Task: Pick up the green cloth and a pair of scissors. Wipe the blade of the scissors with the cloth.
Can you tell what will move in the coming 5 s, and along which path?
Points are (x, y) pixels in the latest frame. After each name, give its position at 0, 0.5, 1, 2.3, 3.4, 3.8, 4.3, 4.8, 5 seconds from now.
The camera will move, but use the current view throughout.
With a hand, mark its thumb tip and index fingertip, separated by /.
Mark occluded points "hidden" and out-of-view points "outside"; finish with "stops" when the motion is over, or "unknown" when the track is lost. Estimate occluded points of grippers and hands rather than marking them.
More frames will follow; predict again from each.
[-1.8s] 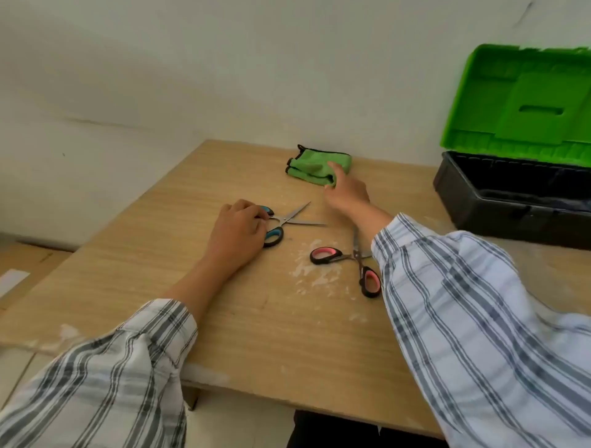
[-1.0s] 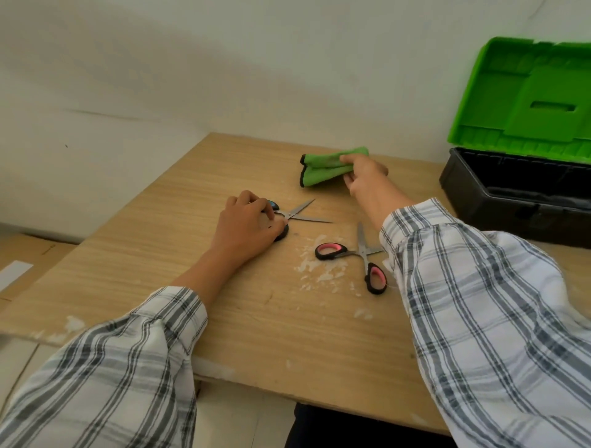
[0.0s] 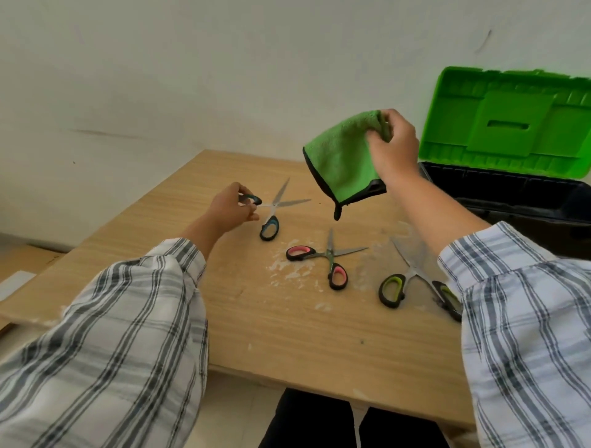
green cloth with black trim: (344, 161) (400, 166) (460, 175) (416, 171) (446, 168) (434, 176) (429, 181) (421, 183) (418, 185)
blue-and-black-handled scissors: (274, 206) (321, 158) (380, 130) (388, 125) (398, 139) (392, 142) (390, 145) stops
left hand: (251, 205)/(248, 196) (301, 154)/(302, 150) (358, 132)/(360, 132) (389, 129)/(388, 126) (397, 138)/(399, 136) (391, 141)/(392, 138) (390, 145)/(386, 141) (393, 147)/(391, 144) (394, 147)/(391, 145)
right hand: (373, 130)/(367, 122) (437, 128)/(410, 130) (471, 133)/(463, 134) (427, 148)/(449, 131) (447, 127)/(430, 127) (447, 118)/(433, 137) (424, 146)/(412, 151) (406, 151)/(408, 149) (403, 152)/(403, 154)

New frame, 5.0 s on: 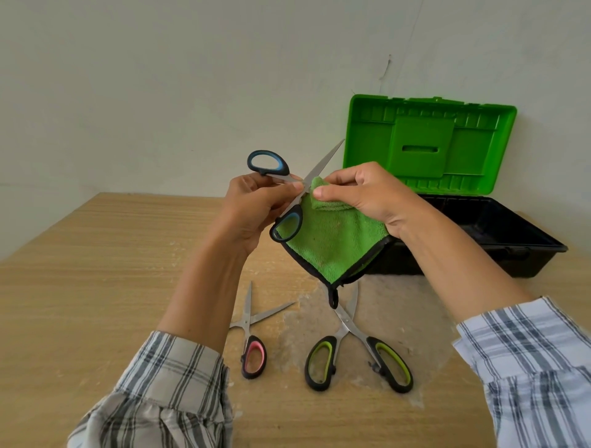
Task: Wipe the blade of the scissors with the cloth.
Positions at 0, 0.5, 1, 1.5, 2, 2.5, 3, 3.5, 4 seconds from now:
green cloth with black trim: (334, 231) (339, 232) (378, 228) (349, 224) (342, 226) (350, 230) (383, 224) (360, 221) (391, 200)
blue-and-black-handled scissors: (303, 187) (297, 182) (273, 177) (306, 185) (308, 183) (306, 184) (283, 176) (314, 186) (304, 187)
left hand: (301, 189)/(298, 186) (293, 184)/(292, 179) (270, 177)/(269, 173) (303, 187)/(302, 183) (304, 185)/(303, 180) (302, 186)/(301, 180) (280, 176)/(279, 173) (308, 187)/(308, 184) (298, 184)/(301, 186)
right hand: (312, 194)/(313, 196) (320, 194)/(321, 195) (383, 188)/(373, 190) (331, 185)/(327, 188) (322, 189)/(319, 186) (336, 193)/(333, 192) (381, 187)/(377, 181) (349, 176)/(345, 172) (405, 163)/(396, 164)

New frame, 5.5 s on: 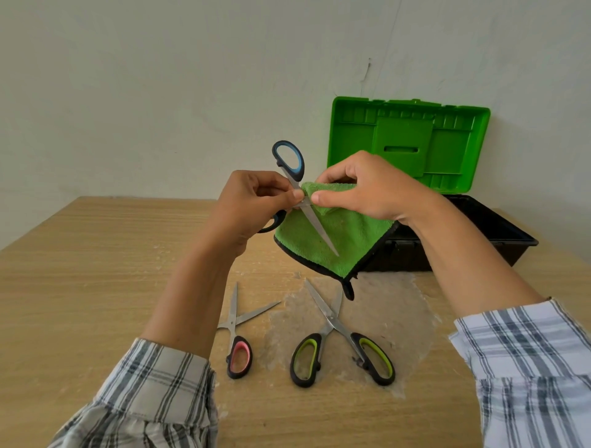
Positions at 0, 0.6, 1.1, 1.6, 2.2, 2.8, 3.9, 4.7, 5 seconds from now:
green cloth with black trim: (338, 231) (354, 235) (378, 214) (342, 215) (346, 226) (377, 225) (380, 177) (348, 200) (310, 224)
blue-and-black-handled scissors: (302, 200) (308, 206) (300, 203) (306, 202) (310, 201) (315, 211) (299, 211) (311, 191) (315, 191)
left hand: (301, 194)/(296, 197) (306, 198)/(302, 201) (299, 193)/(295, 198) (304, 195)/(300, 199) (307, 193)/(303, 198) (314, 207)/(284, 158) (300, 214)/(301, 216) (308, 191)/(303, 198) (313, 191)/(310, 196)
right hand: (310, 199)/(308, 199) (334, 203)/(329, 204) (378, 181)/(371, 176) (316, 187)/(310, 176) (318, 198)/(314, 198) (357, 200)/(350, 199) (372, 145)/(364, 140) (375, 173)/(358, 174) (341, 187)/(327, 183)

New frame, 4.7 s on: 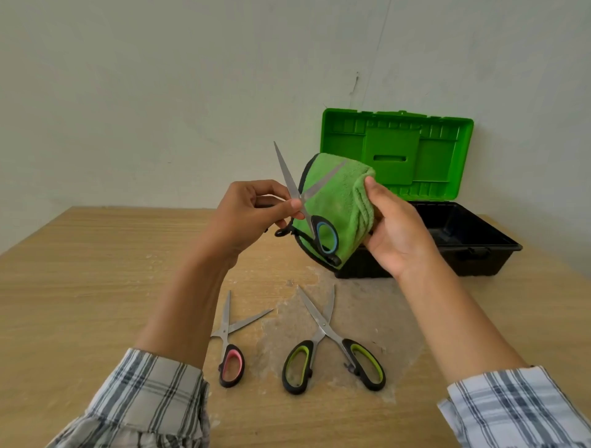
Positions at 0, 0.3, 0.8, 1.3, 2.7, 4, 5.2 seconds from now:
green cloth with black trim: (337, 209) (300, 232) (308, 230) (307, 233) (343, 205) (365, 183) (331, 224)
blue-and-black-handled scissors: (301, 200) (304, 200) (303, 197) (308, 198) (296, 195) (290, 207) (302, 218)
left hand: (298, 201)/(293, 207) (302, 200)/(300, 205) (301, 199)/(298, 204) (307, 200)/(304, 205) (294, 193)/(291, 200) (290, 206)/(287, 212) (305, 215)/(299, 218)
right hand: (363, 182)/(346, 183) (329, 196)/(317, 192) (319, 203)/(313, 190) (318, 191)/(312, 193) (352, 168)/(344, 169) (378, 148)/(377, 143) (313, 218)/(309, 196)

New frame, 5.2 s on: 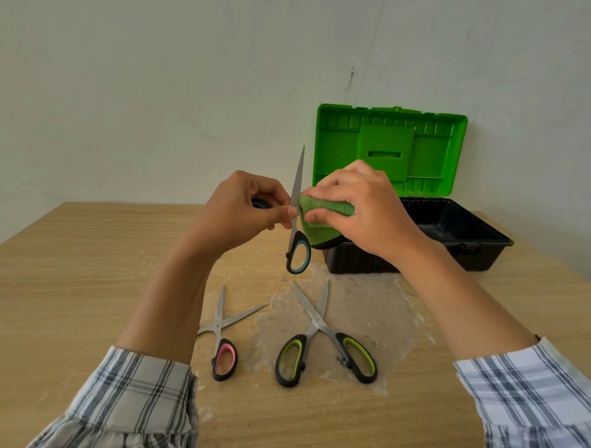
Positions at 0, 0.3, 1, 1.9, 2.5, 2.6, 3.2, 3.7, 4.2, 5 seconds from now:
green cloth with black trim: (324, 218) (327, 222) (390, 213) (374, 234) (354, 225) (365, 233) (374, 219) (358, 221) (373, 204) (330, 222)
blue-and-black-handled scissors: (295, 212) (299, 214) (282, 214) (296, 225) (301, 250) (298, 245) (308, 198) (300, 192) (294, 196) (293, 195)
left hand: (298, 209)/(292, 213) (303, 212)/(296, 215) (285, 213)/(281, 216) (298, 225)/(294, 227) (305, 251)/(301, 251) (301, 247)/(299, 246) (289, 198)/(277, 174) (294, 193)/(288, 180) (288, 188)/(291, 189) (290, 188)/(286, 186)
right hand: (306, 212)/(302, 190) (302, 210)/(303, 200) (369, 184)/(360, 177) (347, 210)/(340, 195) (324, 201)/(312, 186) (327, 212)/(316, 202) (349, 185)/(343, 186) (341, 185)/(338, 188) (367, 167)/(358, 160) (299, 198)/(290, 178)

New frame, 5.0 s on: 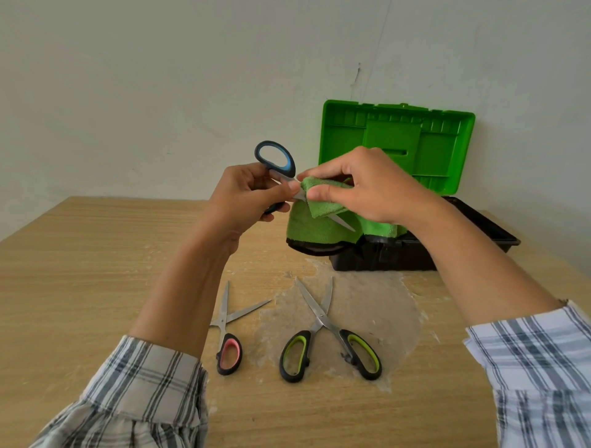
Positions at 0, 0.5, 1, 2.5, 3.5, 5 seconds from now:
green cloth with black trim: (336, 218) (337, 220) (365, 225) (397, 225) (390, 233) (386, 206)
blue-and-black-handled scissors: (299, 190) (304, 191) (304, 194) (295, 175) (319, 187) (314, 198)
left hand: (297, 183)/(293, 182) (301, 185)/(298, 183) (299, 183)/(295, 183) (287, 168)/(284, 163) (319, 185)/(316, 179) (311, 200)/(295, 192)
right hand: (306, 194)/(297, 174) (309, 196)/(318, 186) (339, 199)/(346, 189) (391, 178)/(391, 181) (377, 172)/(362, 183) (406, 165)/(415, 163)

